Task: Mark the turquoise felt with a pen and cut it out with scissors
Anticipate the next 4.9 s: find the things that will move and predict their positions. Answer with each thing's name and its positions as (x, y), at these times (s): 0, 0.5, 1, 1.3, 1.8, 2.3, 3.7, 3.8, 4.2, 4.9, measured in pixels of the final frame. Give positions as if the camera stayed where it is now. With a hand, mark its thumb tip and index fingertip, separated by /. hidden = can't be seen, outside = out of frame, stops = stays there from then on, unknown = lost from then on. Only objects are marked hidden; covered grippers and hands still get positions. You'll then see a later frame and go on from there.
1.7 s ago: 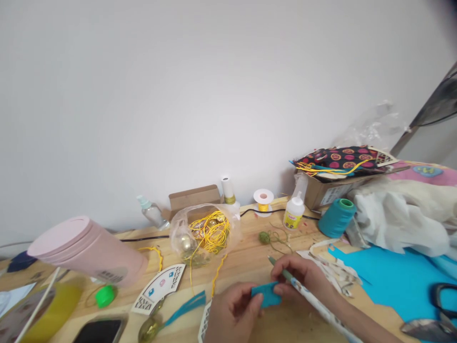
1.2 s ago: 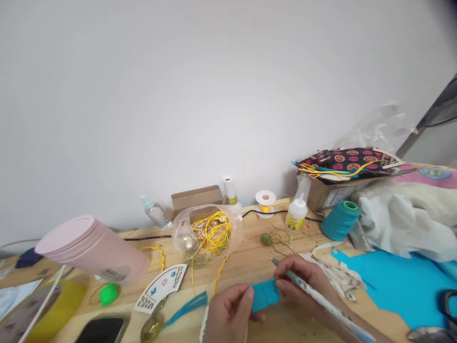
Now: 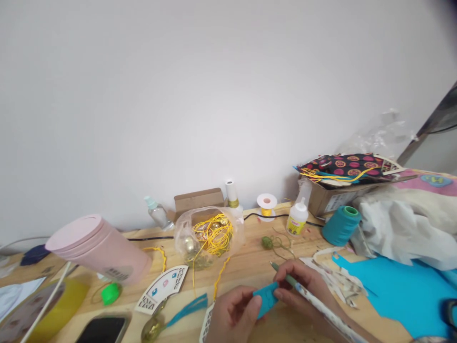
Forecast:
small turquoise felt piece: (266, 299) (232, 276) (260, 303) (265, 290) (269, 295) (266, 291) (266, 298) (266, 297) (267, 292) (264, 290)
white pen with green grip: (317, 304) (301, 299) (291, 300) stops
left hand: (262, 294)/(265, 299) (226, 273)/(230, 276) (253, 292)/(255, 312) (261, 292)/(254, 291) (263, 299)/(268, 294) (265, 300)/(270, 294) (264, 306)/(271, 291) (263, 305)/(270, 289) (263, 304)/(270, 287) (261, 304)/(268, 291)
right hand: (274, 288)/(280, 284) (283, 276)/(271, 271) (278, 288)/(268, 278) (267, 288)/(268, 297) (271, 287)/(268, 293) (270, 299)/(264, 290) (274, 306)/(269, 303) (273, 303)/(270, 304) (273, 305)/(266, 289) (273, 295)/(266, 299)

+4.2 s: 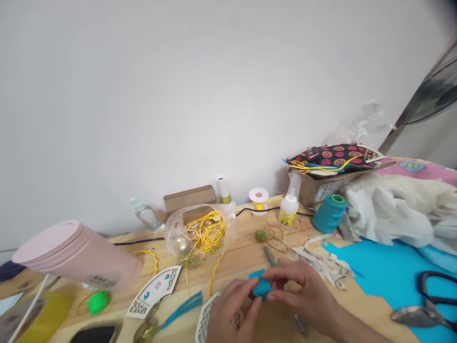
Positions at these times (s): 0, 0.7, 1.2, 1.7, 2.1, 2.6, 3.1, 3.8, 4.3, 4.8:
small turquoise felt piece: (260, 285) (258, 283) (259, 293) (262, 298) (261, 295) (260, 295) (261, 300) (263, 301) (265, 302) (267, 311)
left hand: (256, 297)/(263, 280) (255, 297)/(262, 284) (260, 296)/(261, 288) (260, 290)/(262, 287) (261, 290)/(261, 285) (262, 289)/(261, 285) (259, 288)/(261, 291) (257, 296)/(264, 298) (256, 314)/(268, 296) unknown
right hand: (265, 296)/(259, 281) (266, 287)/(259, 291) (260, 289)/(261, 296) (262, 290)/(265, 291) (263, 286)/(267, 295) (263, 287)/(266, 296) (262, 288)/(265, 301) (268, 296)/(265, 302) (272, 299)/(267, 303) (264, 296)/(271, 308)

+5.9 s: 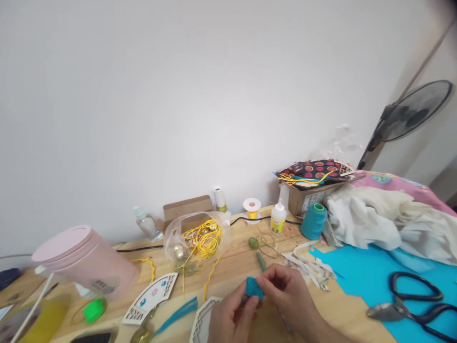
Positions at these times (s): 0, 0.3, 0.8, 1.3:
left hand: (259, 294)/(263, 286) (257, 291)/(262, 293) (252, 285)/(259, 311) (254, 285)/(259, 310)
right hand: (255, 277)/(261, 290) (254, 276)/(263, 293) (254, 278)/(268, 309) (253, 283)/(268, 309)

